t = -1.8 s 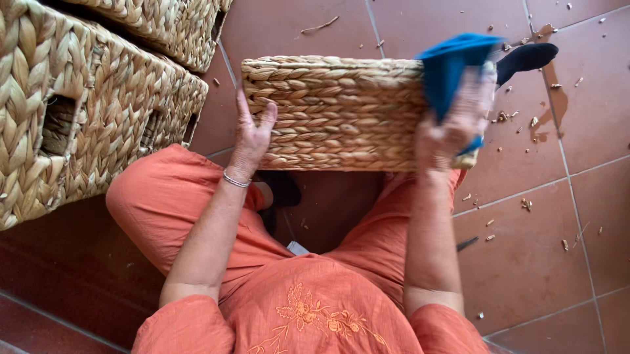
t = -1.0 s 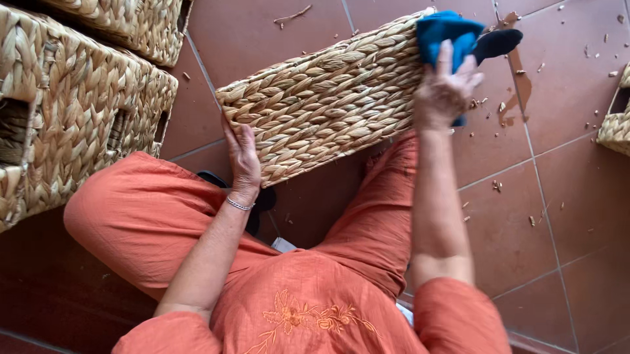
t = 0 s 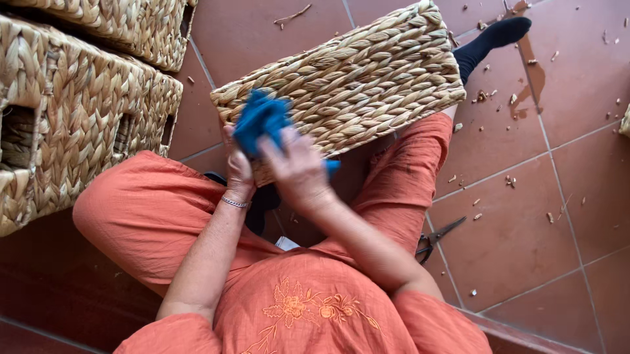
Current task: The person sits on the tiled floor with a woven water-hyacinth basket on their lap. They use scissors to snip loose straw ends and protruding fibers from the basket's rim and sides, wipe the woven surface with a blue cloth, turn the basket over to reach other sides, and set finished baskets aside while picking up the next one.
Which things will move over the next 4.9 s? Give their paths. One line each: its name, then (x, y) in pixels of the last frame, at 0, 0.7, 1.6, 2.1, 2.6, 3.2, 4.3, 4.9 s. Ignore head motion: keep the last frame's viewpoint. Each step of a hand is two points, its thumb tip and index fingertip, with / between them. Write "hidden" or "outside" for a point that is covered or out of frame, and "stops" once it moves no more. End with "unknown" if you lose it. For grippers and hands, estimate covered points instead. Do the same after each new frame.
woven water-hyacinth basket: (338, 90) (352, 92) (348, 88) (346, 87) (341, 91) stops
blue cloth: (264, 123) (281, 143) (281, 143) (281, 143) (281, 143) (281, 143) (184, 95) (324, 162)
black-handled scissors: (433, 238) (433, 238) (440, 246) (433, 170) (386, 133) (450, 168) (426, 234) (435, 235)
left hand: (220, 127)/(236, 117) (349, 93)/(355, 70) (344, 67)/(344, 64) (345, 70)/(345, 68) (348, 74)/(347, 71) (250, 38)/(248, 13) (180, 94)/(174, 84) (319, 166)/(326, 150)
right hand: (282, 153)/(266, 135) (437, 187)/(441, 180) (423, 236)/(442, 245) (392, 184)/(429, 158) (362, 162)/(386, 126) (429, 173)/(444, 153) (419, 229)/(433, 224) (335, 186)/(341, 143)

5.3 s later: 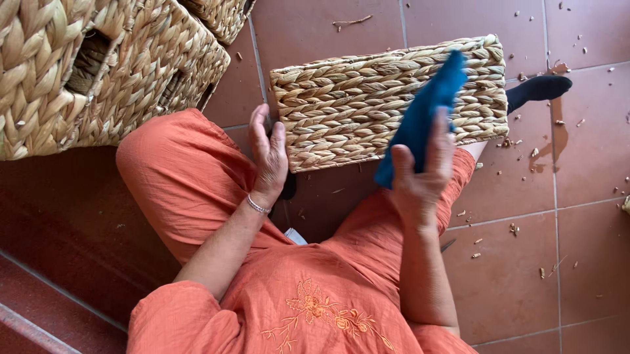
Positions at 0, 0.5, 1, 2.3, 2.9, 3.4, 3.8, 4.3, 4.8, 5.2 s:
woven water-hyacinth basket: (387, 103) (384, 108) (385, 106) hidden (356, 116) (392, 100) (396, 98) (394, 98) (392, 103) (383, 104)
blue cloth: (423, 118) (473, 87) (301, 128) (435, 92) (500, 103) (326, 125) (486, 68) (390, 67) (322, 121) (509, 103)
left hand: (283, 125)/(271, 107) (290, 141)/(277, 121) (282, 135)/(269, 116) unknown
right hand: (393, 141)/(432, 107) (471, 116)/(478, 94) (317, 162)/(307, 146) (408, 127)/(416, 110) (477, 139)/(494, 113) (341, 164)/(333, 151) (454, 97)/(463, 81) (406, 97)/(396, 82) (334, 157)/(323, 144) (490, 124)/(502, 108)

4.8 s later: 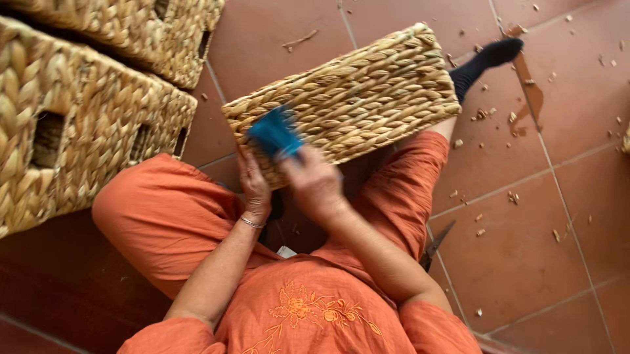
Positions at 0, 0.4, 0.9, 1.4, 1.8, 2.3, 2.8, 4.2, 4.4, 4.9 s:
woven water-hyacinth basket: (343, 103) (337, 106) (344, 104) (340, 103) (334, 87) (315, 88) (318, 103) (326, 106) stops
blue cloth: (276, 135) (451, 75) (270, 148) (456, 105) (254, 151) (371, 169) (403, 126) (420, 120) (422, 119) (423, 133)
left hand: (261, 157)/(237, 139) (252, 154)/(241, 138) (250, 159)/(237, 143) (254, 149)/(235, 138) (236, 116)/(236, 105) (246, 113)/(205, 81) (256, 124)/(232, 108) (355, 150)/(353, 141) (357, 147)/(355, 144) (354, 158)/(349, 154)
right hand: (297, 166)/(282, 156) (440, 100)/(445, 82) (299, 177)/(283, 167) (439, 116)/(467, 106) (273, 186)/(273, 165) (372, 165)/(381, 154) (389, 142)/(402, 117) (412, 133)/(425, 111) (412, 129)/(426, 107) (412, 144)/(423, 123)

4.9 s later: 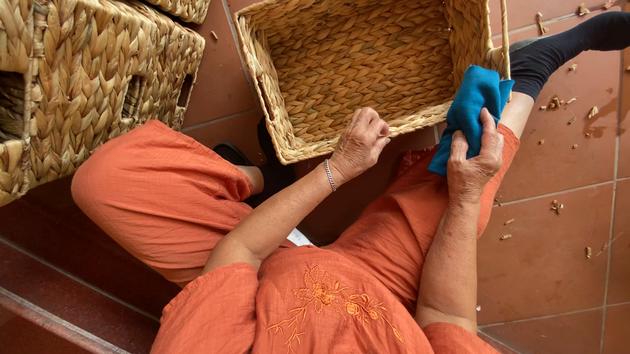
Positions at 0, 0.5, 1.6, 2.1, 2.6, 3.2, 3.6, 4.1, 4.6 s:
woven water-hyacinth basket: (369, 67) (367, 67) (376, 88) (388, 117) (374, 130) (362, 132) (358, 129) (337, 116) (358, 126)
blue cloth: (474, 110) (473, 111) (464, 122) (506, 117) (491, 135) (484, 127) (399, 98) stops
black-handled scissors: hidden hidden hidden hidden hidden hidden hidden (439, 255) (504, 258)
right hand: (463, 134)/(485, 111) (460, 133)/(484, 109) (448, 135)/(476, 113) (498, 122)/(529, 104) (488, 134)/(515, 120) (471, 123)/(516, 101) (519, 187)/(526, 178) (417, 263)/(428, 268) (475, 265)/(513, 250)

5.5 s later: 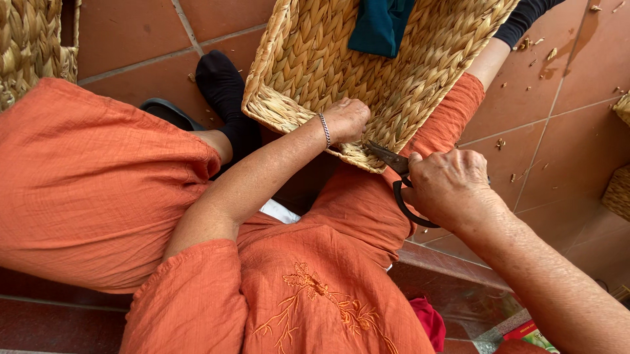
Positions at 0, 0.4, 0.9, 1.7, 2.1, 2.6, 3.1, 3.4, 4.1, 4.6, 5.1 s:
woven water-hyacinth basket: (364, 69) (364, 70) (363, 73) (358, 77) (361, 71) (342, 66) (337, 37) (354, 20) (372, 40) (372, 40) (367, 36)
black-handled scissors: (399, 165) (396, 168) (388, 168) (385, 167) (458, 170) (409, 217) (389, 172) (385, 177) (374, 134) (385, 132) (385, 130)
left hand: (358, 131)/(356, 131) (360, 134)/(358, 134) (354, 137)/(354, 137) (349, 132)/(349, 132) (343, 78)/(353, 75) (377, 123)/(374, 124) (379, 144)/(381, 96) (361, 149)/(377, 103) (348, 165)/(359, 127) (351, 165)/(356, 97) (344, 167)/(350, 96)
right hand: (408, 188)/(429, 175) (401, 192)/(424, 175) (402, 183)/(413, 182) (398, 180)/(418, 189) (449, 193)/(468, 166) (436, 243)/(399, 216) (394, 186)/(369, 182) (372, 188)/(397, 161) (349, 167)/(395, 137) (361, 159)/(407, 129) (367, 157)/(397, 125)

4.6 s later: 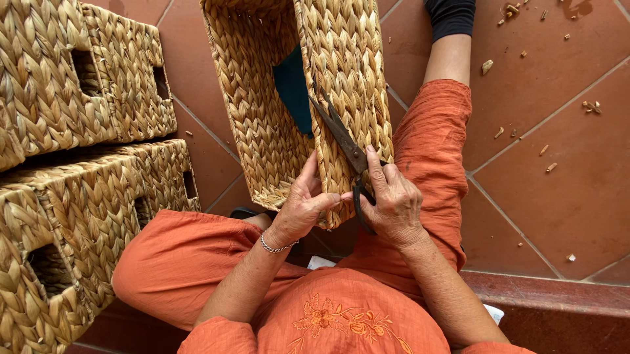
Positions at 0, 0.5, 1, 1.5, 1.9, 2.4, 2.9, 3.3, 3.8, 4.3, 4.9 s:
woven water-hyacinth basket: (303, 103) (303, 102) (301, 103) (291, 102) (290, 97) (290, 99) (298, 92) (324, 86) (340, 96) stops
black-handled scissors: (354, 157) (364, 156) (385, 143) (364, 141) (356, 140) (360, 140) (374, 131) (413, 139) (447, 164) (434, 95) (438, 98)
left hand: (337, 197)/(326, 143) (335, 200)/(326, 144) (303, 155)/(293, 126) (287, 100)/(294, 103) (283, 106)/(284, 114) (274, 117)/(283, 111) (302, 107)/(307, 106) (380, 106)/(385, 102) (402, 117)/(404, 114) (411, 114)/(407, 113) (409, 114)/(405, 114)
right hand: (348, 188)/(372, 146) (357, 184)/(376, 146) (356, 170)/(390, 135) (342, 175)/(374, 137) (337, 175)/(367, 135) (341, 173)/(370, 134) (357, 161)/(381, 127) (400, 157)/(404, 143) (451, 179)/(441, 170) (431, 108)/(435, 89) (444, 109)/(433, 101)

